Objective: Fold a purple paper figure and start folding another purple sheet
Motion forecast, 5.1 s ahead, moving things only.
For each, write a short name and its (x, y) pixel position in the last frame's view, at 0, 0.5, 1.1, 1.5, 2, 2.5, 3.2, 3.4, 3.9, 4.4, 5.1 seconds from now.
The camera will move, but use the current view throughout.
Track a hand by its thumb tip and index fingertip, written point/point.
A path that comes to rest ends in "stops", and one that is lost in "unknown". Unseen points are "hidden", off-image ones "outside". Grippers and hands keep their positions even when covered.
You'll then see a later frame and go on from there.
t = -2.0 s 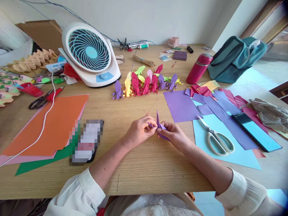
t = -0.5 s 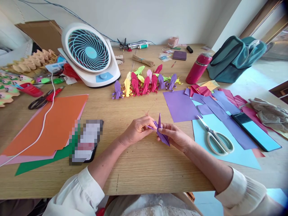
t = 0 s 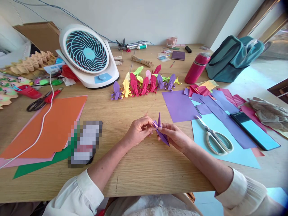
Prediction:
left hand: (158, 129)/(156, 129) (156, 128)/(156, 129) (152, 129)/(154, 130) (152, 130)/(156, 130) (160, 129)/(155, 128) (158, 128)/(155, 130) (155, 125)/(153, 128) (155, 125)/(153, 127) (155, 124)/(153, 125) (159, 126)/(154, 128) (156, 126)/(155, 128)
right hand: (157, 128)/(159, 133) (158, 129)/(157, 131) (158, 128)/(158, 131) (157, 130)/(158, 133) (157, 127)/(159, 131) (157, 127)/(158, 132) (157, 128)/(153, 131) (157, 127)/(154, 127) (160, 125)/(159, 130) (157, 129)/(158, 127) (155, 128)/(157, 129)

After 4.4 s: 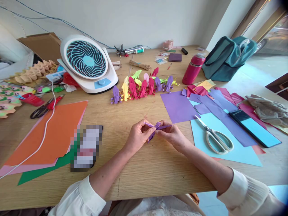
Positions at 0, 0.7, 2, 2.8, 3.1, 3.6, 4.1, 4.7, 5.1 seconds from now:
purple origami figure: (156, 128) (158, 129) (160, 131) (161, 129) (162, 128) (161, 128) (162, 127) (161, 132) (160, 133)
left hand: (158, 128)/(153, 130) (155, 128)/(154, 130) (152, 129)/(154, 130) (154, 129)/(157, 131) (157, 126)/(157, 127) (159, 122)/(159, 125) (166, 122)/(159, 125) (166, 121)/(163, 123) (167, 123)/(163, 124)
right hand: (155, 131)/(157, 128) (155, 130)/(156, 130) (162, 129)/(158, 130) (160, 131)/(159, 133) (159, 129)/(159, 135) (160, 127)/(159, 130) (162, 126)/(161, 128) (163, 128)/(158, 128) (162, 131)/(157, 129)

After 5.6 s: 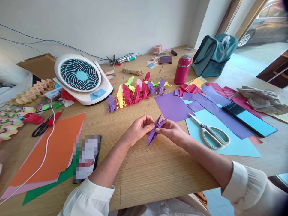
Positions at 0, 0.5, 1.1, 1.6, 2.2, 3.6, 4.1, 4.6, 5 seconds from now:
purple origami figure: (154, 131) (158, 131) (152, 135) (152, 137) (153, 137) (156, 137) (156, 136) (155, 132) (155, 132)
left hand: (158, 125)/(153, 124) (159, 127)/(158, 130) (152, 133)/(154, 136) (152, 134)/(154, 138) (152, 134)/(154, 138) (153, 138)/(154, 140) (153, 136)/(153, 139) (154, 134)/(155, 136) (154, 133)/(154, 136)
right hand: (156, 129)/(155, 128) (156, 133)/(156, 125) (158, 133)/(155, 134) (158, 135)/(156, 136) (158, 133)/(156, 136) (156, 134)/(159, 134) (155, 130)/(159, 134) (154, 134)/(157, 133) (155, 130)/(158, 131)

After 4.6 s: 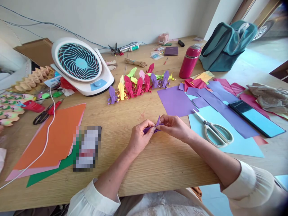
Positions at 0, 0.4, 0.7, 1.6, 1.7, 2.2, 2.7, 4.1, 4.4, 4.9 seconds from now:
left hand: (155, 128)/(156, 130) (154, 127)/(155, 130) (152, 123)/(152, 126) (157, 125)/(154, 126) (156, 124)/(153, 126) (156, 125)/(152, 129) stops
right hand: (155, 128)/(158, 127) (156, 125)/(159, 125) (156, 122)/(157, 119) (154, 124)/(158, 127) (154, 126)/(157, 128) (156, 125)/(158, 127) (156, 124)/(158, 126) (153, 128)/(156, 128) (154, 127)/(156, 128) (157, 126)/(158, 128)

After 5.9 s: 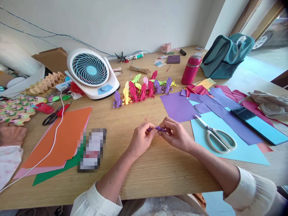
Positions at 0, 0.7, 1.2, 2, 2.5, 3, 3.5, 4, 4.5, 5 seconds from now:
left hand: (158, 129)/(156, 133) (157, 128)/(157, 130) (149, 123)/(154, 126) (159, 135)/(162, 133) (156, 127)/(155, 123) (158, 128)/(155, 130) (158, 128)/(155, 130) (158, 128)/(154, 130) (160, 130)/(155, 130) (160, 131)/(155, 125)
right hand: (159, 131)/(160, 134) (160, 131)/(161, 132) (160, 129)/(163, 130) (160, 134)/(154, 136) (160, 127)/(158, 125) (159, 127)/(159, 128) (160, 126)/(160, 129) (159, 126)/(161, 129) (158, 127)/(161, 128) (159, 127)/(162, 125)

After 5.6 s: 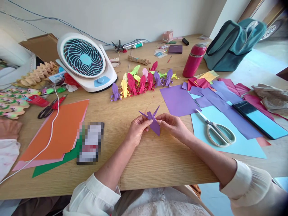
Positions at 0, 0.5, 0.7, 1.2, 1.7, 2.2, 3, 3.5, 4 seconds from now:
purple origami figure: (153, 122) (150, 119) (147, 117) (148, 117) (155, 124) (152, 122) (154, 133) (157, 133) (152, 128)
left hand: (155, 120)/(152, 120) (149, 116)/(146, 118) (147, 115)/(143, 117) (146, 115)/(144, 117) (154, 121)/(153, 121) (151, 121)/(151, 120) (157, 130)/(162, 128) (158, 129)/(162, 127) (156, 123)/(159, 121)
right hand: (157, 122)/(156, 123) (154, 130)/(158, 136) (154, 132)/(159, 137) (159, 119)/(161, 126) (157, 122)/(156, 127) (157, 125)/(156, 125) (160, 126)/(159, 125) (162, 125)/(159, 124) (158, 121)/(156, 121)

